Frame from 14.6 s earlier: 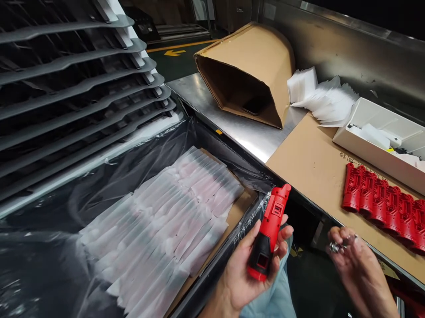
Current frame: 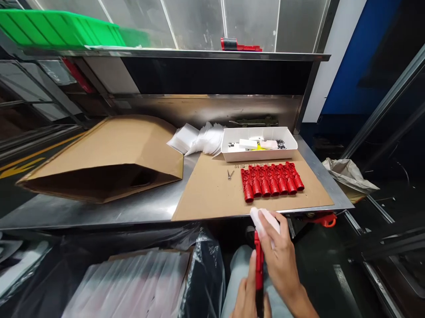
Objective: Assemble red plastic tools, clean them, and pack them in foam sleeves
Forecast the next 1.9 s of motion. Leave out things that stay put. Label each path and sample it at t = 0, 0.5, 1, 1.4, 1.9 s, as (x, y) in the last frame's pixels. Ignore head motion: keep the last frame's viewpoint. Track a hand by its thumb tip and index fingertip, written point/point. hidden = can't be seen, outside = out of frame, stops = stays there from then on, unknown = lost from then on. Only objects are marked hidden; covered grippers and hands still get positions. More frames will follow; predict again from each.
white cleaning sponge: (264, 221) (270, 227) (261, 255) (247, 300) (243, 313)
right hand: (261, 255)/(254, 234) (268, 251)/(259, 236) (262, 276)/(249, 261) (249, 317)/(240, 306) outside/(235, 305)

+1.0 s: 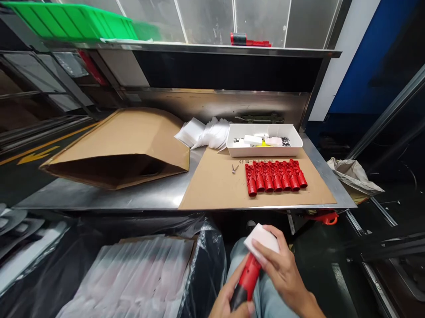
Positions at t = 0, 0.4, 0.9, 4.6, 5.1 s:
red and black plastic tool housing: hidden (230, 314) (233, 315) (238, 269) (234, 300)
white cleaning sponge: (261, 241) (246, 282) (241, 292) hidden hidden
right hand: (261, 260)/(249, 245) (247, 296)/(239, 287) (242, 299)/(234, 286) unknown

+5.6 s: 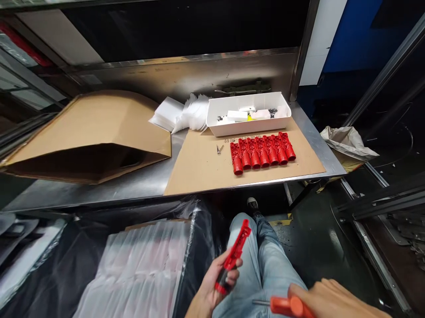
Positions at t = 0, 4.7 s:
red and black plastic tool housing: (233, 256) (220, 203)
left hand: (230, 248)/(237, 258) (194, 236)/(220, 209)
right hand: (305, 292)/(298, 290) (233, 230)/(241, 210)

